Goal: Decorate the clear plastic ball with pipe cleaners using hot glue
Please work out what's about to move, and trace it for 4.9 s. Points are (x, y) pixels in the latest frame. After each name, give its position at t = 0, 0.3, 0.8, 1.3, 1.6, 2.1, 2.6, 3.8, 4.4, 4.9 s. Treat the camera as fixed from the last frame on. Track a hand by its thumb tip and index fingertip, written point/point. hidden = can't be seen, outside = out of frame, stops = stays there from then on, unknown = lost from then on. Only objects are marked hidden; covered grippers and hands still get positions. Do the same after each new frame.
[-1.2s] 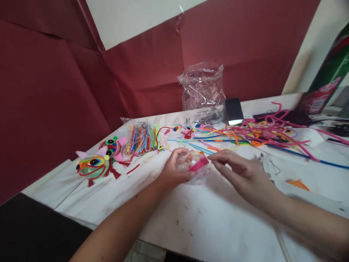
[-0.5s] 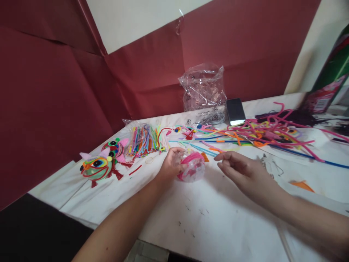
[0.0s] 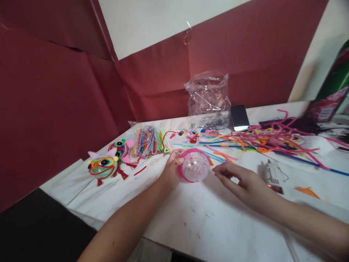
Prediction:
clear plastic ball wrapped with pink pipe cleaner: (194, 166) (194, 166) (202, 172) (201, 173) (201, 174) (202, 171) (206, 165) (203, 167) stops
left hand: (191, 159)/(190, 151) (193, 158)/(192, 153) (204, 163)/(201, 157) (208, 170)/(201, 157) (208, 169)/(201, 157) (205, 162)/(203, 155) (207, 162)/(203, 155) (206, 174)/(200, 153) stops
right hand: (226, 173)/(222, 174) (226, 174)/(222, 171) (223, 181)/(219, 166) (223, 183)/(218, 167) (222, 183)/(218, 167) (222, 175)/(220, 164) (226, 161)/(224, 164) (222, 171)/(220, 170) stops

